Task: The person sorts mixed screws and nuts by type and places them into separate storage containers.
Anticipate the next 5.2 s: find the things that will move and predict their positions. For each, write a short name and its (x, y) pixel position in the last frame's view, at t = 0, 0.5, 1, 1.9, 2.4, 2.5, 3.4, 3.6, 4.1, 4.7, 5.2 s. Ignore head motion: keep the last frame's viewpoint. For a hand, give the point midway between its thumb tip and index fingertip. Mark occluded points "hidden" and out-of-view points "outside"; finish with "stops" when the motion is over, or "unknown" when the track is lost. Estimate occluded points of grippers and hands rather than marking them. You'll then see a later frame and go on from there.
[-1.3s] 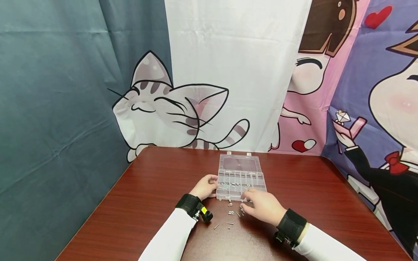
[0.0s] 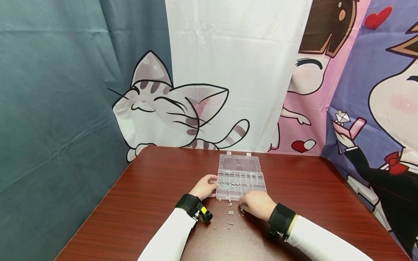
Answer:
silver hex nut: (241, 207) (242, 206) (243, 201) (263, 183) (262, 183) (262, 183) hidden hidden hidden hidden hidden
right hand: (237, 207) (239, 207) (239, 204) (256, 185) (255, 186) (255, 185) (249, 190) (242, 198) (236, 205) (228, 205) (227, 205)

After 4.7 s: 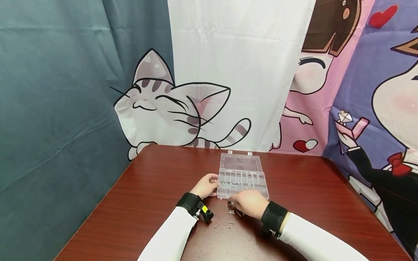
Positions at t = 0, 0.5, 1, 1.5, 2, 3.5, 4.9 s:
silver hex nut: (231, 204) (231, 203) (231, 203) (232, 203) (246, 194) (264, 183) hidden
right hand: (229, 204) (228, 205) (227, 206) (230, 207) (241, 197) (258, 185) (237, 201)

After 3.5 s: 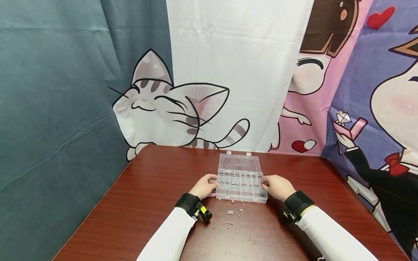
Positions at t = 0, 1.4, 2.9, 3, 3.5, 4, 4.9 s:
silver hex nut: (233, 202) (233, 202) (232, 201) (232, 201) (232, 201) (237, 198) (262, 182)
right hand: (257, 186) (236, 202) (228, 204) (229, 205) (229, 205) (231, 200) (255, 185)

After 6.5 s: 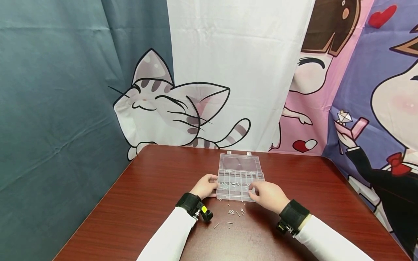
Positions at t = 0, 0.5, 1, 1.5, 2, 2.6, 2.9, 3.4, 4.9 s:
long silver screw: (238, 214) (238, 214) (238, 214) (238, 213) (236, 212) (231, 191) (226, 188) (225, 190) hidden
right hand: (244, 193) (237, 206) (235, 216) (237, 214) (237, 214) (228, 194) (222, 190) (220, 192) (226, 208)

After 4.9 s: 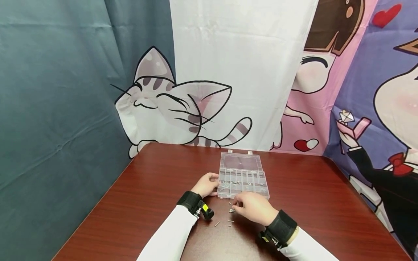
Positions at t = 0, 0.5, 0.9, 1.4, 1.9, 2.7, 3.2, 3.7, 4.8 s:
short silver screw: (233, 211) (232, 211) (232, 211) (231, 210) (231, 210) (231, 209) (231, 209) (230, 208) (228, 188)
right hand: (228, 207) (226, 212) (227, 212) (227, 211) (228, 211) (228, 210) (228, 210) (228, 210) (226, 191)

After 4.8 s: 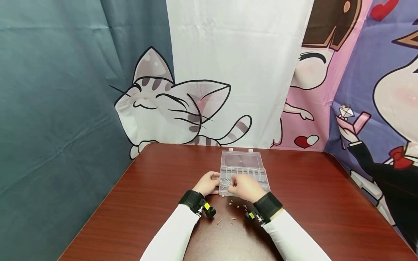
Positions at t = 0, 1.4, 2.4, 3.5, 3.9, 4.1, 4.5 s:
thin silver screw: (234, 219) (234, 219) (234, 219) (233, 217) (234, 216) (234, 213) (233, 203)
right hand: (228, 189) (222, 186) (223, 210) (231, 218) (233, 217) (233, 214) (230, 204)

